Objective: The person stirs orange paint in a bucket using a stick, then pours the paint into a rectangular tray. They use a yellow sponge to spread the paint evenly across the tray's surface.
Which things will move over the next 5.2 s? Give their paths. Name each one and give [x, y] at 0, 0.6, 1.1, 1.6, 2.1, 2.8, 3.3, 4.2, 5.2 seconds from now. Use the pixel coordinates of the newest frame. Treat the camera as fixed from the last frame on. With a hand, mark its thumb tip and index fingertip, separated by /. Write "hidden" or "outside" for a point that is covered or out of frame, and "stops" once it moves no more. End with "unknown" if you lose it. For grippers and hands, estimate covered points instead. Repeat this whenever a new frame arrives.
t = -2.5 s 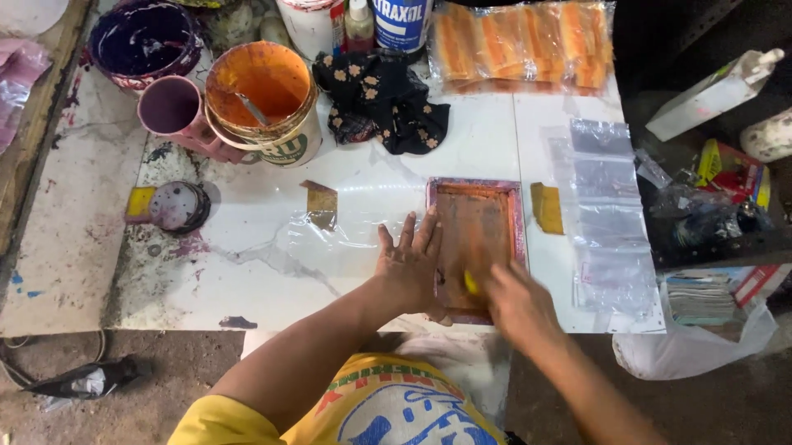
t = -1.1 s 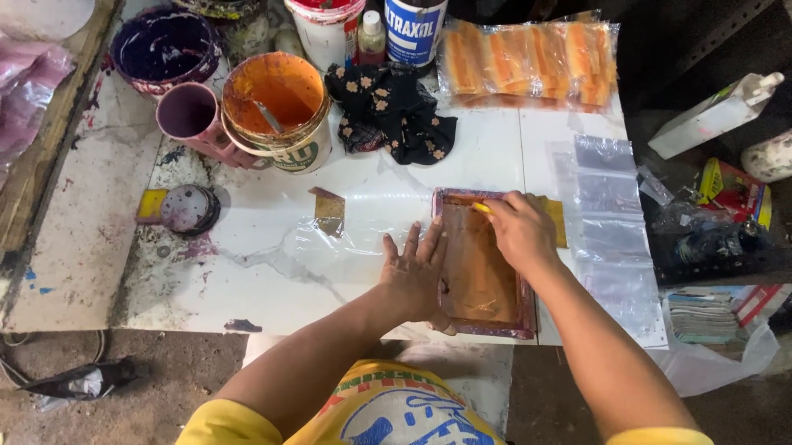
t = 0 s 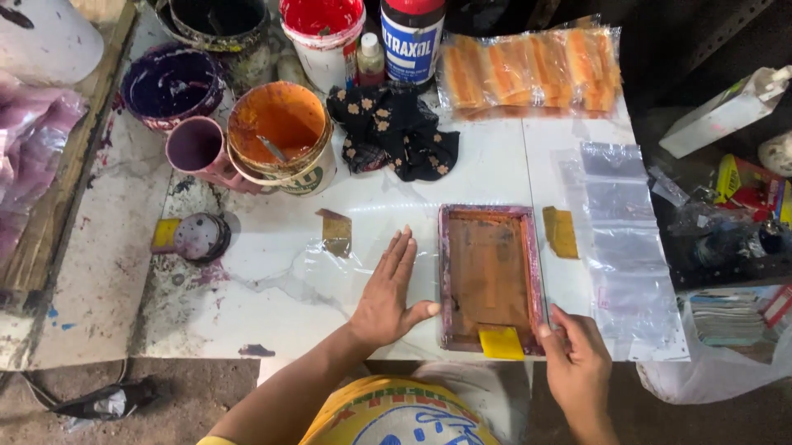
rectangular wooden printing screen frame: [490, 281] [492, 280] [597, 263] [452, 282] [429, 282] [432, 275] stops
yellow squeegee: [500, 342] [508, 343] [600, 343] [463, 353] [429, 348] [434, 341] [433, 340] [434, 339] [436, 333]
left hand: [437, 310]/[414, 240] [439, 300]/[416, 249] [432, 297]/[414, 250] [405, 320]/[403, 290] [376, 305]/[381, 287] [380, 302]/[380, 282] [383, 301]/[380, 280] stops
right hand: [545, 330]/[553, 308] [539, 319]/[546, 302] [627, 325]/[640, 317] [496, 327]/[505, 312] [470, 333]/[479, 311] [470, 338]/[482, 301] [466, 338]/[481, 303] [466, 336]/[481, 301] [472, 325]/[484, 295]

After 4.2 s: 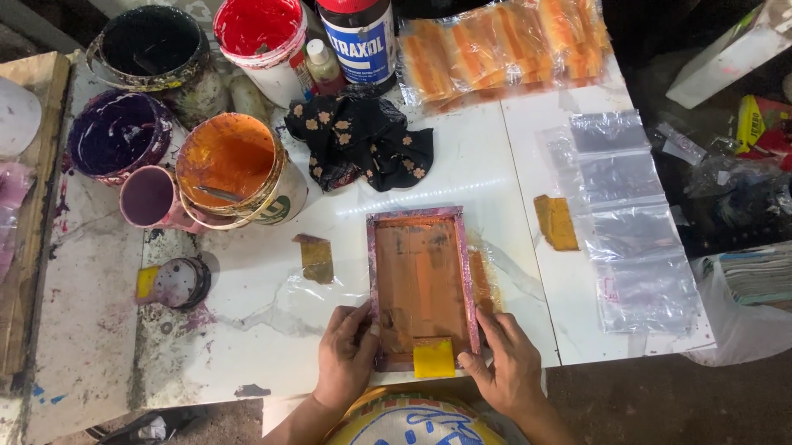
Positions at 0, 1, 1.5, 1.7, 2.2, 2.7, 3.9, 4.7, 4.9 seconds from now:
yellow squeegee: [433, 358] [435, 351] [440, 345] [440, 345] [441, 345] [439, 346] [446, 305] [411, 244] [423, 324]
left hand: [374, 326]/[369, 303] [376, 325]/[372, 298] [371, 333]/[366, 301] [371, 334]/[368, 302] [364, 349]/[374, 327] [365, 350]/[374, 331] [400, 371]/[381, 287] [397, 371]/[378, 294] [406, 367]/[382, 288]
right hand: [465, 353]/[478, 311] [472, 339]/[481, 304] [495, 332]/[494, 302] [491, 336]/[492, 309] [470, 341]/[481, 314] [471, 341]/[481, 314] [439, 319]/[445, 312] [411, 245]/[416, 247] [438, 326]/[426, 323]

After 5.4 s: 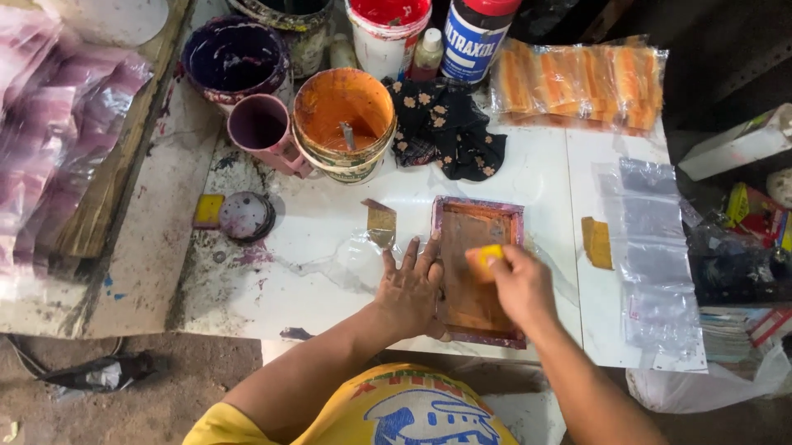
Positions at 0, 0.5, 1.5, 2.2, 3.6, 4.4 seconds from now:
yellow squeegee: [485, 258] [483, 229] [474, 265] [488, 238] [446, 302] [497, 247]
left hand: [449, 339]/[438, 267] [448, 337]/[437, 267] [449, 340]/[438, 268] [451, 339]/[439, 268] [452, 343]/[439, 250] [449, 343]/[442, 256]
right hand: [481, 266]/[483, 265] [485, 236]/[489, 229] [485, 269]/[478, 268] [494, 245]/[499, 241] [463, 308]/[462, 306] [503, 252]/[507, 254]

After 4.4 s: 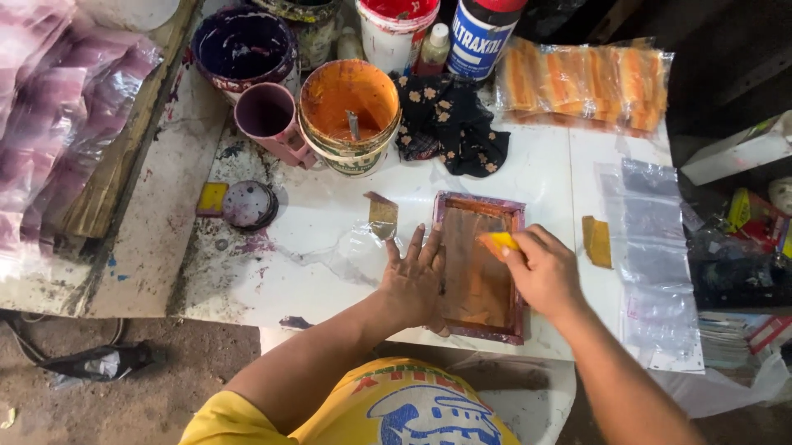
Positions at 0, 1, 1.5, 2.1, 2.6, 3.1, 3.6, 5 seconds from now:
yellow squeegee: [497, 244] [477, 244] [488, 251] [482, 216] [470, 300] [481, 228] [471, 214] [489, 215]
right hand: [503, 248]/[508, 250] [485, 245]/[482, 245] [498, 258]/[490, 248] [491, 223]/[488, 218] [500, 306]/[476, 297] [492, 235]/[491, 232] [478, 219]/[477, 216] [495, 224]/[491, 219]

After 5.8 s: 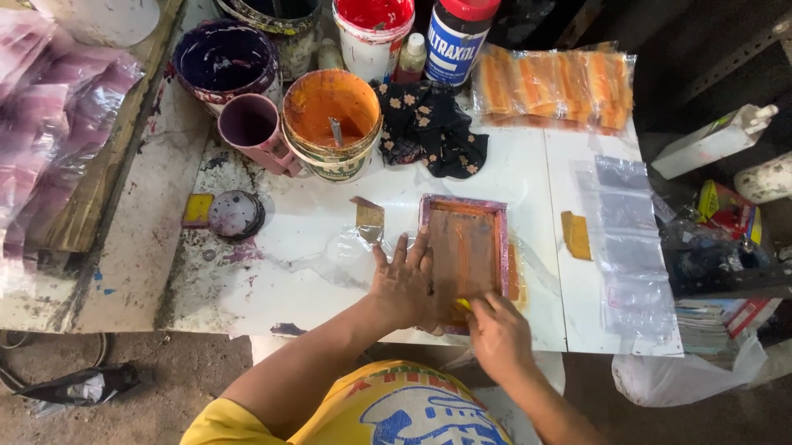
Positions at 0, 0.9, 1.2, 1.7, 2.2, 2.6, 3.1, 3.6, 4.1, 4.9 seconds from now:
yellow squeegee: [463, 304] [460, 256] [458, 315] [466, 238] [467, 220] [450, 207] [443, 315] [479, 254] [474, 248] [463, 311]
right hand: [470, 314]/[469, 306] [469, 258]/[463, 257] [484, 329]/[469, 320] [469, 246]/[473, 239] [477, 226]/[474, 223] [457, 213]/[455, 210] [471, 312]/[454, 313] [480, 262]/[483, 261] [471, 254]/[476, 250] [493, 313]/[464, 305]

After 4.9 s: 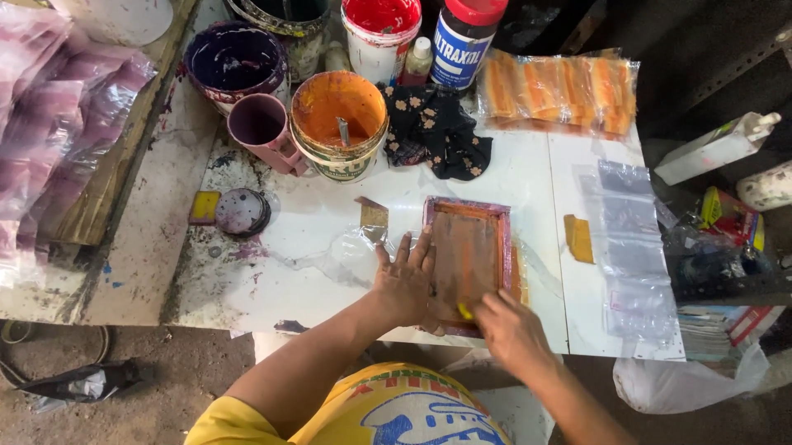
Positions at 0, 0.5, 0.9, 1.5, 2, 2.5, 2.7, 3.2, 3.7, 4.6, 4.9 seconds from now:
rectangular wooden printing screen frame: [468, 267] [467, 268] [466, 268] [465, 272] [463, 272] [465, 271] [469, 270] [486, 268] [528, 273] [412, 268] [416, 265]
yellow squeegee: [465, 311] [465, 322] [472, 327] [472, 327] [472, 327] [472, 327] [478, 330] [497, 331] [533, 343] [418, 325] [421, 324]
left hand: [443, 335]/[436, 244] [452, 333]/[432, 244] [410, 272]/[387, 217] [399, 264]/[386, 219] [396, 261]/[385, 217] [397, 260]/[382, 216] [398, 260]/[381, 217] [393, 263]/[380, 219] [408, 292]/[404, 243] [360, 287]/[362, 265] [363, 284]/[368, 262]
right hand: [495, 314]/[466, 305] [472, 337]/[469, 317] [512, 329]/[519, 309] [497, 326]/[516, 306] [496, 323]/[513, 299] [499, 321]/[513, 298] [500, 323]/[514, 297] [520, 320]/[525, 300] [555, 334]/[565, 314] [451, 321]/[460, 289] [451, 325]/[463, 290]

